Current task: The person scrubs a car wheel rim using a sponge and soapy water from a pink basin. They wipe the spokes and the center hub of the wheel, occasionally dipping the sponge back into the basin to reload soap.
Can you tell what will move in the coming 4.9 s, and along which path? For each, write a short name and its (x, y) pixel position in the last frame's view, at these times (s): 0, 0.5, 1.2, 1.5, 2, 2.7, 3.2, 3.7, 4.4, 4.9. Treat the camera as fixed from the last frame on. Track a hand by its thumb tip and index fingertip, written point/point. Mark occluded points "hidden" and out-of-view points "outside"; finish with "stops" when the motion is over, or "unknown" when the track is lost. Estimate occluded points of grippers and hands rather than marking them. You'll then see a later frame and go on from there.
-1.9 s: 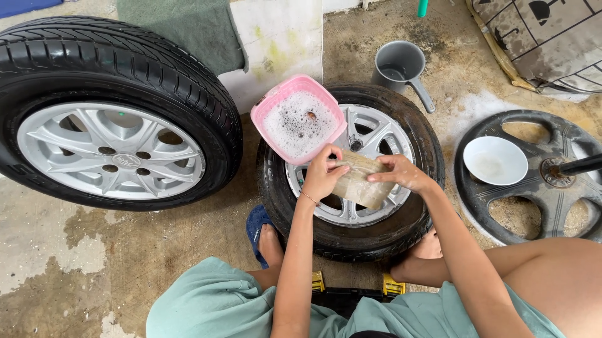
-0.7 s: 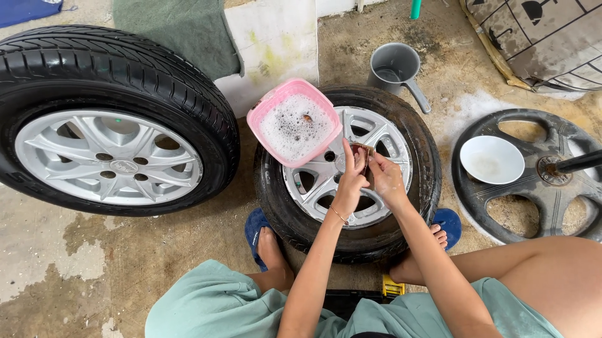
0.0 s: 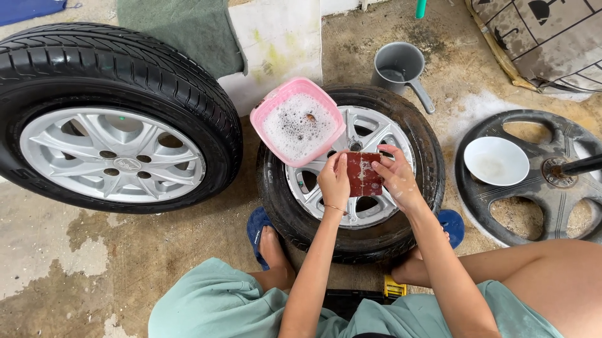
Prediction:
dark red sandpaper scrubbing sheet: (363, 174) (370, 172) (349, 154) (351, 156) (352, 159) (348, 164) (351, 179) (399, 115) (372, 142) (367, 143)
left hand: (346, 155)/(347, 151) (349, 168)/(327, 158) (330, 175)/(320, 162) (331, 175)/(320, 161) (336, 179)/(341, 171) (333, 180)/(335, 168) (332, 178)/(333, 162) (339, 181)/(322, 158) stops
right hand: (373, 166)/(380, 148) (364, 165)/(363, 168) (329, 162)/(348, 143) (343, 153)/(358, 137) (349, 166)/(351, 159) (343, 178)/(341, 171) (352, 178)/(362, 165) (395, 122)/(398, 110) (364, 150)/(361, 136) (370, 153)/(358, 142)

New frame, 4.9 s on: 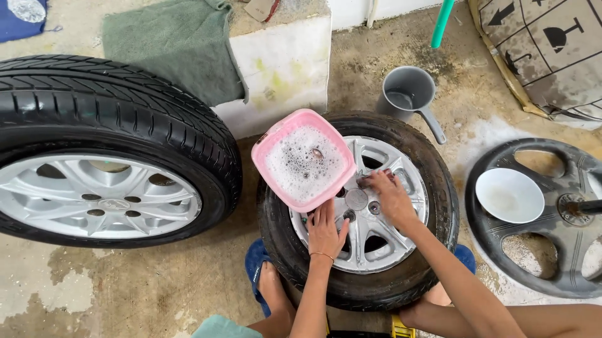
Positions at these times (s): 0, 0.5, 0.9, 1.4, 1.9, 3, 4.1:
dark red sandpaper scrubbing sheet: (378, 180) (375, 175) (388, 164) (392, 161) (382, 166) (377, 175) (364, 202)
right hand: (381, 192)/(368, 179) (379, 188)/(376, 168) (393, 172)/(392, 160) (397, 172)/(395, 162) (387, 173)/(384, 166) (368, 189)/(380, 172) (362, 221)/(362, 199)

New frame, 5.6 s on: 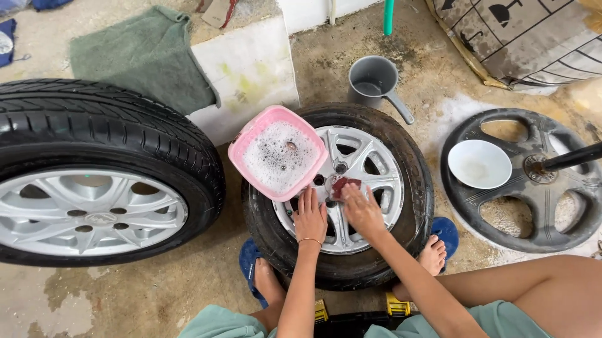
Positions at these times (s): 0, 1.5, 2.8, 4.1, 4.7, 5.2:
dark red sandpaper scrubbing sheet: (346, 189) (375, 185) (367, 175) (340, 209) (341, 216) (350, 225)
left hand: (325, 203)/(314, 189) (325, 202)/(315, 189) (324, 203)/(313, 189) (324, 216)/(309, 196) (334, 228)/(314, 211) (332, 218)/(311, 207)
right hand: (344, 203)/(341, 189) (363, 194)/(367, 184) (364, 185)/(372, 171) (338, 223)/(336, 203) (341, 230)/(336, 211) (345, 241)/(348, 216)

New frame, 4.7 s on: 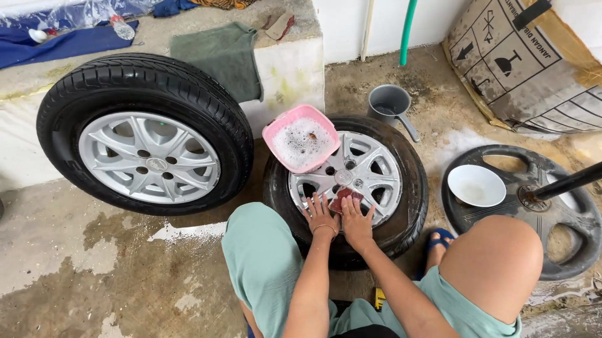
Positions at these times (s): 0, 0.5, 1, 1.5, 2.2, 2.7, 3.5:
dark red sandpaper scrubbing sheet: (345, 200) (352, 205) (350, 206) (350, 215) (350, 215) (350, 215) (348, 207)
left hand: (338, 213)/(324, 197) (337, 206)/(322, 192) (339, 201)/(320, 188) (285, 188)/(286, 192) (276, 212)/(266, 224) (295, 251)/(286, 269) (329, 199)/(323, 185)
right hand: (344, 215)/(342, 199) (345, 220)/(351, 201) (341, 218)/(348, 197) (312, 194)/(310, 190) (279, 213)/(279, 224) (291, 249)/(297, 265) (348, 210)/(357, 196)

